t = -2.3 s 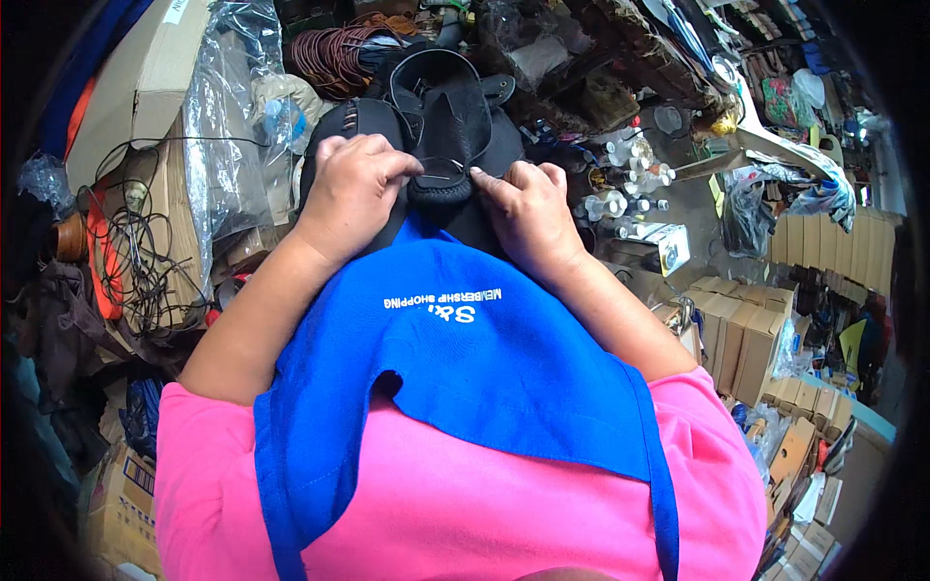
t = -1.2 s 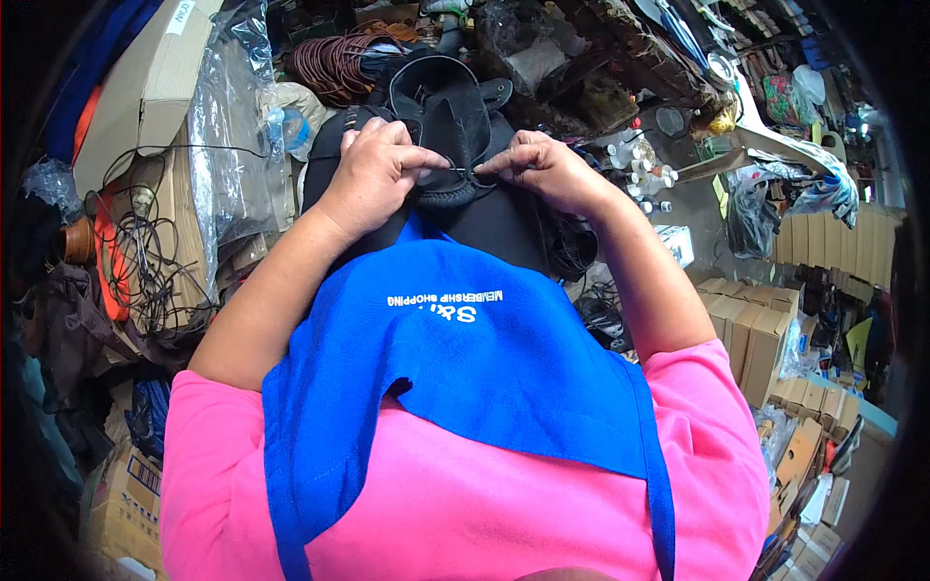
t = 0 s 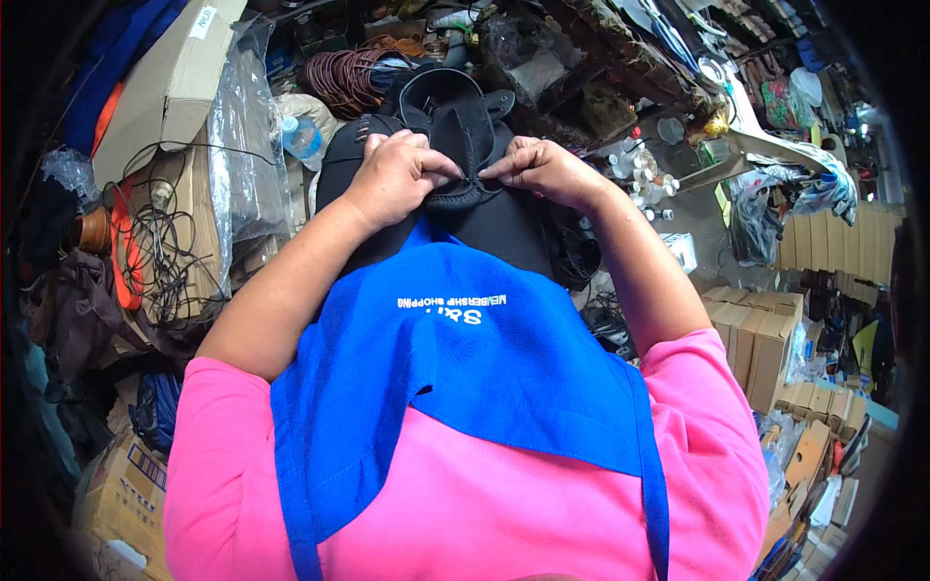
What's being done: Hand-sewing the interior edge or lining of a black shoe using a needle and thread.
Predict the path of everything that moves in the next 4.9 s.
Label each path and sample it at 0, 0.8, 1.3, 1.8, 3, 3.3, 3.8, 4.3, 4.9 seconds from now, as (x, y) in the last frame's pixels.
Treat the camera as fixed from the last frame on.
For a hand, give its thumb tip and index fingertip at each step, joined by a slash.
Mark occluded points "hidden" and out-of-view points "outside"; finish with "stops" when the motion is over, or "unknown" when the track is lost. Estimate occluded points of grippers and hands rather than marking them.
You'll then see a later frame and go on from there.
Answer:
black sewing thread: (487, 189) (477, 178) (478, 180) (487, 174) (479, 171) (477, 171) (478, 173) (495, 179) (487, 183)
metal sewing needle: (465, 179) (456, 171) (484, 169) (513, 168) (552, 185) (560, 189) (589, 197) (488, 168) (479, 177)
left hand: (439, 180)/(452, 178) (442, 184)/(442, 172) (446, 176)/(445, 169) (449, 176)/(453, 170) (473, 166)/(471, 186) (248, 203)/(246, 188) (268, 150)/(267, 116) (464, 169)/(465, 156) (458, 181)/(477, 171)
right hand: (509, 187)/(482, 175) (489, 183)/(479, 166) (486, 176)/(497, 172) (527, 181)/(528, 175) (523, 83)/(505, 98) (575, 198)/(572, 189) (602, 212)/(603, 203) (502, 170)/(496, 159) (503, 189)/(488, 179)

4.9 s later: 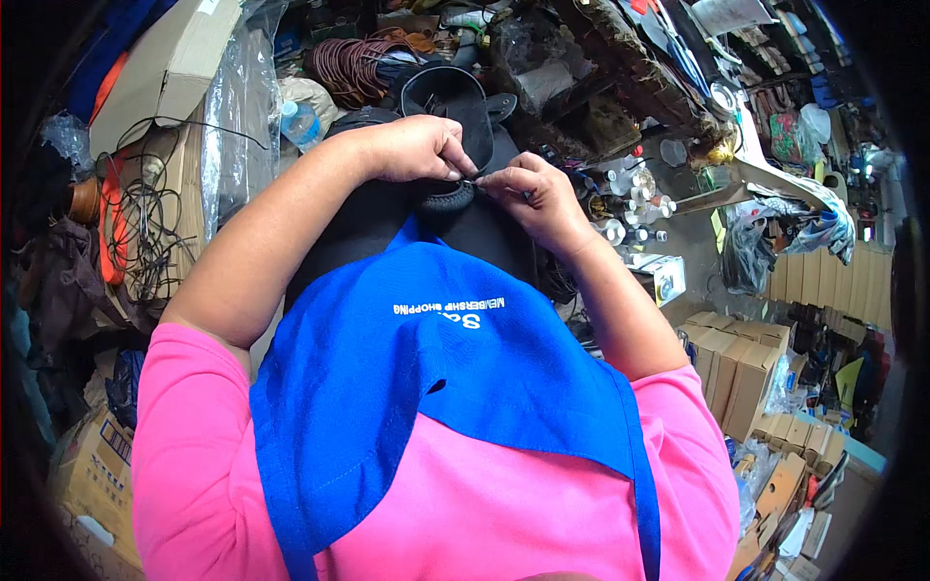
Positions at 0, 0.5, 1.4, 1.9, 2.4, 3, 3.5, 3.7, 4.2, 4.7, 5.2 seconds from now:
black sewing thread: (481, 189) (479, 187) (477, 182) (461, 176) (469, 180) (479, 185) (488, 190) (487, 187) stops
metal sewing needle: (474, 182) hidden hidden hidden hidden hidden (503, 183) (484, 175) (483, 175) (481, 174) (473, 176)
left hand: (452, 183)/(472, 175) (444, 182)/(461, 171) (362, 111)/(371, 109) (374, 82)/(368, 123) (319, 128)/(325, 134) (470, 170)/(475, 147) (469, 167)/(473, 153) (469, 166)/(476, 156) (465, 166)/(478, 162) (467, 170)/(483, 163) (459, 178)/(481, 166)
right hand: (496, 196)/(483, 184) (487, 186)/(482, 185) (516, 145)/(519, 147) (556, 134)/(541, 173) (570, 176)/(560, 188) (484, 194)/(491, 187) (523, 203)/(519, 189) (515, 195)/(500, 175) (508, 189)/(494, 174) (502, 188)/(491, 176) (499, 188)/(489, 177)

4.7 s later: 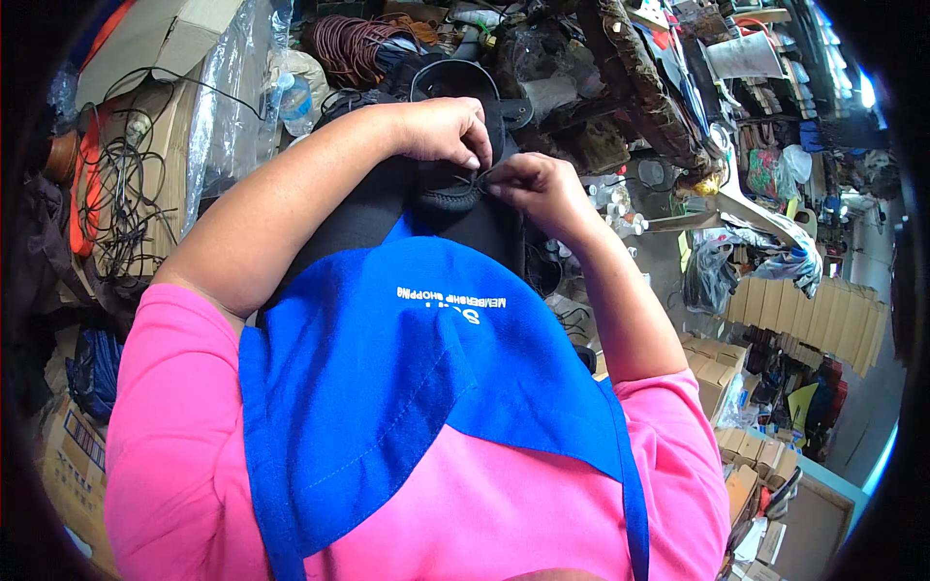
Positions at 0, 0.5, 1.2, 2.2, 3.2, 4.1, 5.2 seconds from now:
black sewing thread: (477, 184) (478, 190) (459, 173) (482, 190) stops
left hand: (467, 172)/(483, 166) (458, 178)/(481, 169) (408, 179)/(418, 174) (425, 174)/(446, 172) (440, 175)/(450, 173) (433, 181)/(443, 174) (436, 178)/(445, 167)
right hand: (500, 194)/(491, 181) (496, 194)/(487, 181) (487, 212)/(471, 187) (508, 188)/(480, 178) (502, 195)/(482, 178) (496, 199)/(485, 175) (493, 202)/(481, 176)

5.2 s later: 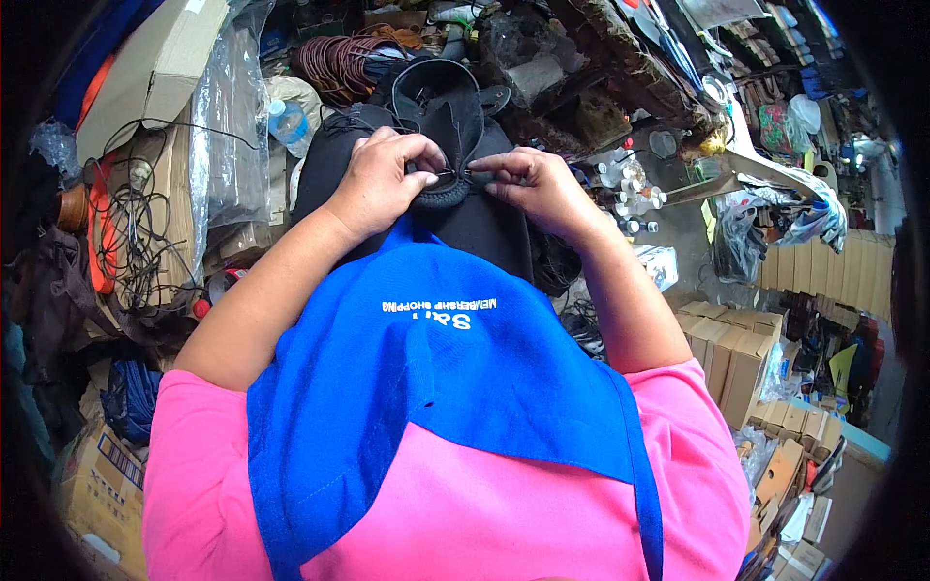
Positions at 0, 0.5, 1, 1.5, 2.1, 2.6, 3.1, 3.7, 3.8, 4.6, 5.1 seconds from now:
black sewing thread: (471, 180) (469, 188) (473, 173) (480, 167) (462, 167) (455, 169) (465, 174) (470, 174) (471, 173) hidden hidden
metal sewing needle: (464, 170) hidden hidden hidden (335, 173) hidden hidden hidden hidden hidden hidden
metal sewing needle: hidden hidden (494, 162) (522, 137) (545, 167) (504, 189) (608, 218) (471, 171) (472, 171) hidden hidden
left hand: (428, 177)/(435, 165) (445, 183)/(441, 170) (429, 168)/(430, 160) (441, 173)/(441, 167) (319, 178)/(333, 169) (293, 156)/(306, 149) (197, 105)/(202, 70) (453, 166)/(455, 155) (451, 168)/(457, 160) (434, 176)/(455, 162) (435, 167)/(451, 152)
right hand: (490, 193)/(474, 168) (471, 182)/(472, 173) (484, 182)/(484, 168) (523, 141)/(528, 128) (556, 175)/(555, 167) (527, 196)/(527, 187) (611, 232)/(612, 221) (484, 174)/(480, 164) (484, 177)/(478, 166) (480, 183)/(475, 183) (467, 178)/(461, 168)

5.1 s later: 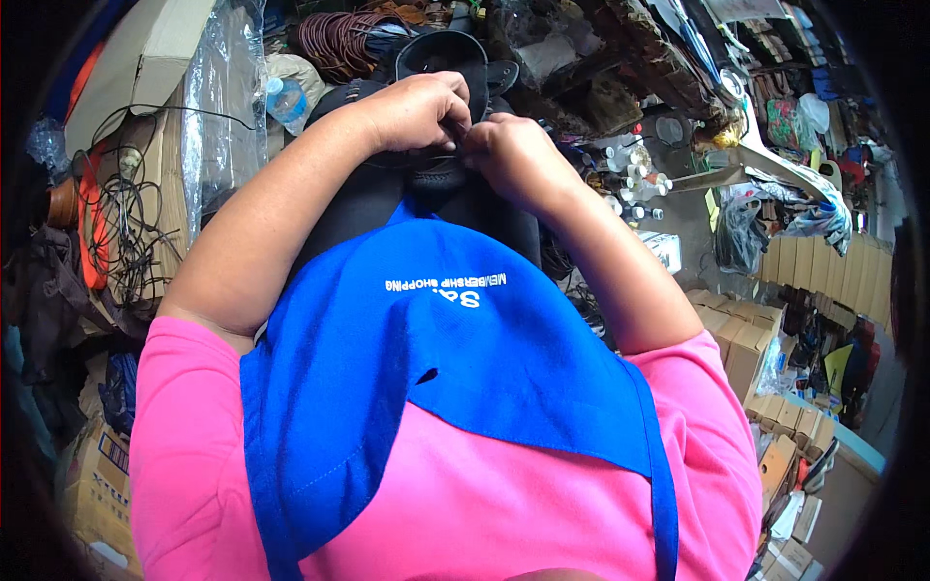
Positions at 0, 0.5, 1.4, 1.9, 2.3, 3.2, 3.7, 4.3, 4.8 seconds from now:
black leather shoe: (446, 99) (443, 112) (443, 112) (443, 112) (450, 109) (463, 113) stops
black sewing thread: hidden (449, 151) (450, 147) (446, 161) (446, 161) (477, 168) (494, 172) (486, 168) (474, 158)
left hand: (443, 149)/(460, 134) (349, 169)/(343, 163) (306, 66)/(289, 103) (323, 52)/(322, 53) (412, 87)/(389, 80) (475, 147)/(483, 130) (478, 147)/(484, 137) (471, 145)/(490, 140) (470, 144)/(489, 139)
right hand: (477, 161)/(470, 151) (485, 172)/(498, 153) (565, 124)/(562, 167) (571, 159)/(578, 121) (465, 149)/(476, 138) (483, 184)/(504, 185) (532, 191)/(520, 171) (521, 181)/(505, 162) (523, 172)/(501, 153)

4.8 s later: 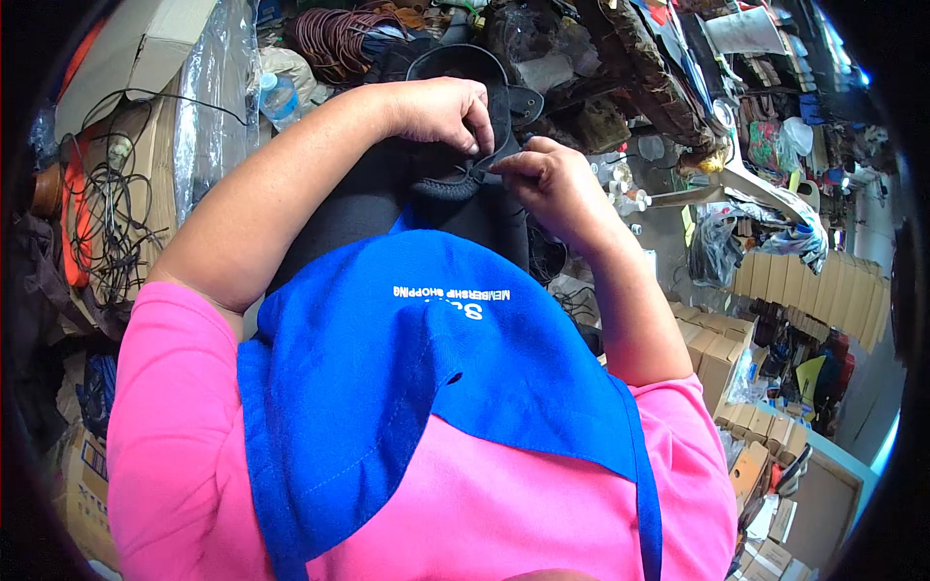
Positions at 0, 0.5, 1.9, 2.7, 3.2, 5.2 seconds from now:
metal sewing needle: (485, 170) (487, 168) hidden (470, 169) (471, 170) (458, 169)
left hand: (468, 156)/(486, 153) (467, 157)/(485, 152) (457, 167)/(486, 152) (420, 164)/(439, 158) (413, 165)/(440, 161) unknown
right hand: (519, 188)/(498, 168) (522, 183)/(500, 167) (486, 183)/(486, 172) (503, 193)/(479, 173) (503, 180)/(481, 172) (488, 189)/(468, 169)

